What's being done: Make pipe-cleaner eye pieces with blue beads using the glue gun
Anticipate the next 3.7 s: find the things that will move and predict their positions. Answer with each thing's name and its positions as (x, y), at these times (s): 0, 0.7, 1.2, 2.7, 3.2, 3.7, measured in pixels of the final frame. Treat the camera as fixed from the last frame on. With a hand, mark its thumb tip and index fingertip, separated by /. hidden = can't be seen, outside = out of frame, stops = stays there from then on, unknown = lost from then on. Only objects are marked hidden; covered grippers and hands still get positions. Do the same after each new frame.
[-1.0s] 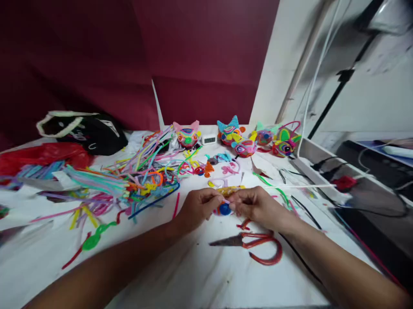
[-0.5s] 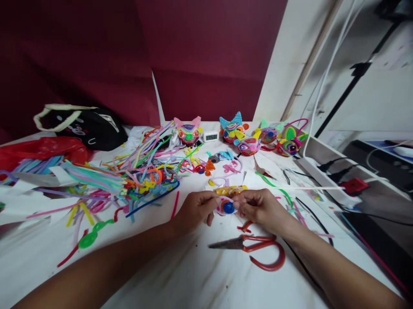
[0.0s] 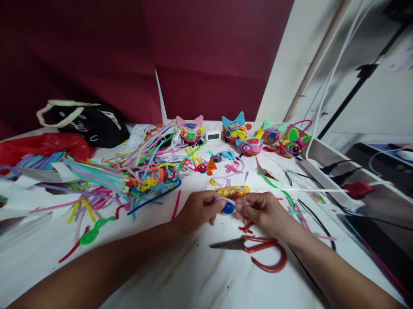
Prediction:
pipe-cleaner eye piece with blue bead: (228, 207) (213, 183) (206, 180) (206, 178) (209, 181) (210, 182)
yellow hot glue gun: (240, 191) (244, 198) (240, 196) (257, 185) (251, 191) (250, 192)
left hand: (226, 203)/(225, 209) (213, 180)/(211, 187) (205, 173)/(204, 181) (205, 174)/(207, 180) (208, 176)/(212, 182) (209, 178)/(213, 184)
right hand: (234, 206)/(236, 216) (255, 196)/(256, 203) (245, 203)/(249, 207) (249, 199)/(257, 189) (244, 204)/(251, 197) (243, 204)/(250, 199)

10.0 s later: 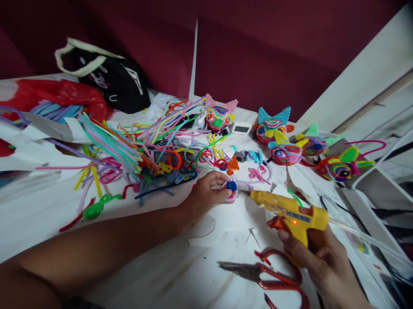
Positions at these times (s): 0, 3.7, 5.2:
pipe-cleaner eye piece with blue bead: (231, 189) (231, 186) (253, 213)
yellow hot glue gun: (290, 214) (286, 210) (268, 207)
left hand: (234, 191)/(229, 182) (232, 190)/(228, 181) (251, 209)/(248, 207)
right hand: (282, 229)/(285, 214) (281, 227)/(285, 222) (257, 222)/(257, 227)

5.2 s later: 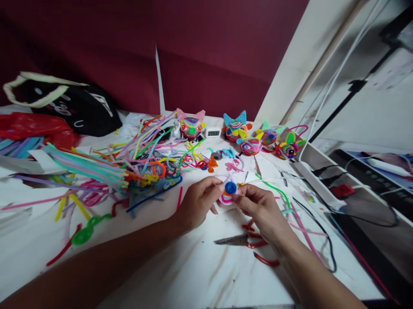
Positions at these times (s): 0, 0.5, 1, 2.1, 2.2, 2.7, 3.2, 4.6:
pipe-cleaner eye piece with blue bead: (229, 191) (230, 194) (229, 195) (217, 186) (217, 185) (213, 179) (213, 180) (215, 183)
yellow hot glue gun: (242, 188) (242, 188) (242, 188) (239, 194) (238, 193) (244, 184) (264, 173) (258, 190)
left hand: (226, 187)/(225, 188) (224, 191)/(222, 202) (224, 192)/(222, 204) (221, 180)/(216, 188) (221, 179)/(216, 188) (217, 175)/(211, 182) (215, 176)/(212, 182) (217, 177)/(216, 186)
right hand: (232, 195)/(234, 201) (232, 197)/(235, 204) (232, 200)/(234, 205) (248, 203)/(247, 201) (248, 203)/(246, 202) (253, 193)/(254, 194) (263, 187)/(272, 180) (253, 201)/(257, 194)

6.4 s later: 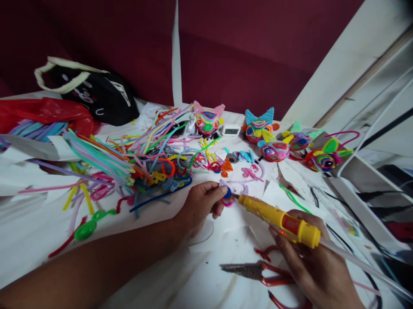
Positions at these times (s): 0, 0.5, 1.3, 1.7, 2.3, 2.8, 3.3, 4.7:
pipe-cleaner eye piece with blue bead: (227, 195) (224, 192) (238, 213) (241, 222) (241, 228) (240, 218) (243, 218) (239, 221)
yellow hot glue gun: (280, 221) (288, 207) hidden hidden (266, 208) stops
left hand: (230, 188)/(225, 198) (227, 186)/(221, 196) (244, 205)/(238, 210) (245, 210)/(238, 217) (242, 212)/(236, 221) (239, 203)/(231, 211) (244, 210)/(234, 218) (242, 212)/(233, 219)
right hand: (278, 238)/(277, 224) (276, 218)/(285, 214) (243, 223)/(245, 222) (241, 220)/(246, 226) (244, 226)/(250, 235) (240, 234)/(247, 236) (250, 225)/(252, 227) (237, 228)/(247, 235)

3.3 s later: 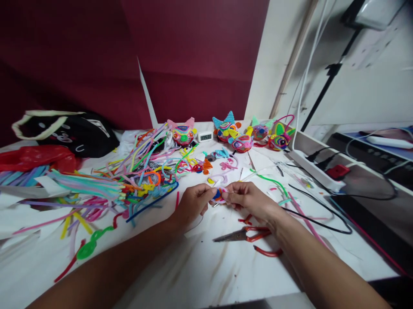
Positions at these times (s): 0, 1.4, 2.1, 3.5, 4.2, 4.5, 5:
pipe-cleaner eye piece with blue bead: (218, 195) (218, 200) (217, 201) (214, 203) (214, 203) (217, 195) (219, 195)
right hand: (221, 196)/(227, 200) (216, 204)/(227, 209) (217, 193)/(227, 205) (210, 209)/(223, 214) (212, 209)/(224, 215) (216, 201)/(225, 208) (214, 201)/(224, 207)

